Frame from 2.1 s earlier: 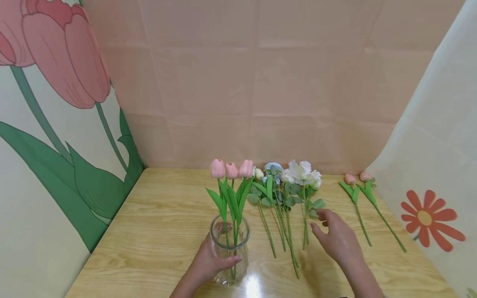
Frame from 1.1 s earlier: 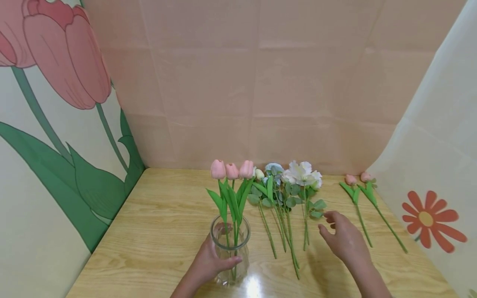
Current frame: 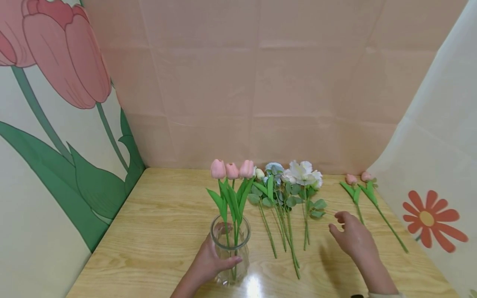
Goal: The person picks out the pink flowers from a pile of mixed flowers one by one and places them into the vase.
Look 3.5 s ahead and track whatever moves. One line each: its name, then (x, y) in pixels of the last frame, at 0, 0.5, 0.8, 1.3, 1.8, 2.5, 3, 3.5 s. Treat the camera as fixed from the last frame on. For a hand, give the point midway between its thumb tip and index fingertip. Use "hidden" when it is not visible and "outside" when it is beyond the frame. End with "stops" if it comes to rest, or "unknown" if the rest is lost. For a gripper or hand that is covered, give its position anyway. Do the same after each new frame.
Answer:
right hand: (345, 221) (348, 220) (350, 219) (354, 217) (356, 215) (362, 217) (366, 217) (369, 218)

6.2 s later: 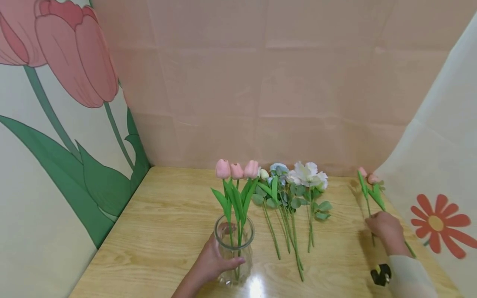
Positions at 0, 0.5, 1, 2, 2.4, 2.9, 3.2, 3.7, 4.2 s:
pink tulip: (368, 204) (365, 198) (362, 196) (349, 190) (341, 189) (335, 188) (327, 190) (315, 191) (309, 186)
right hand: (383, 222) (378, 217) (374, 217) (360, 214) (351, 217) (344, 219) (337, 222) (324, 225) (314, 223)

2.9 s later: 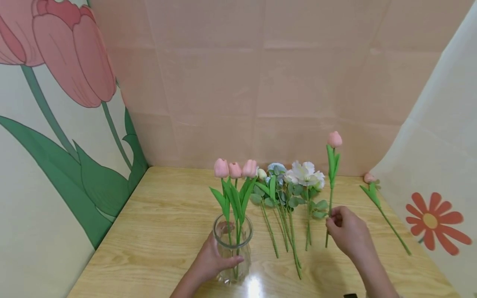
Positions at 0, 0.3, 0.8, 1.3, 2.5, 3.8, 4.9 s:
pink tulip: (332, 187) (324, 189) (312, 190) (306, 185) (285, 176) (276, 168) (254, 188)
right hand: (341, 217) (334, 220) (322, 223) (312, 221) (286, 217) (270, 207) (260, 223)

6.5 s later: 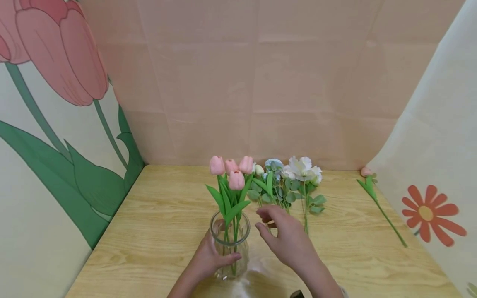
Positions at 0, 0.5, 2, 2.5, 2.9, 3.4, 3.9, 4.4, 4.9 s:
right hand: (269, 219) (288, 217) (322, 215) (333, 214) (342, 215) (349, 215) (357, 215) (363, 214) (369, 214)

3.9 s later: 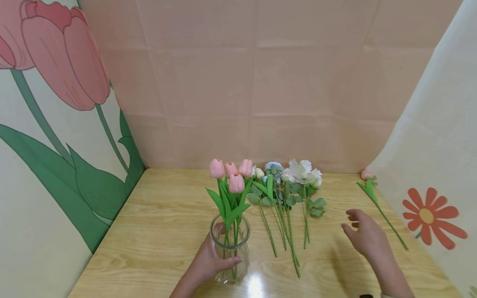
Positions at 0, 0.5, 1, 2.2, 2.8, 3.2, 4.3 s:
right hand: (357, 217) (363, 217) (370, 217) (381, 218) (388, 220) (393, 220) (401, 223)

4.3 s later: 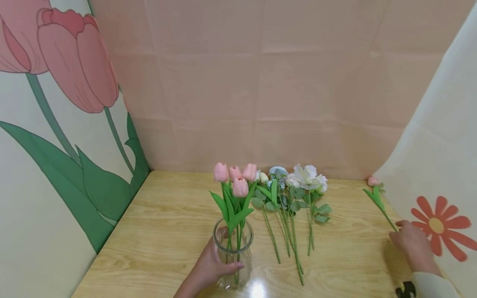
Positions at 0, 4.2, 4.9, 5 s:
pink tulip: (386, 214) hidden (369, 198) (367, 197)

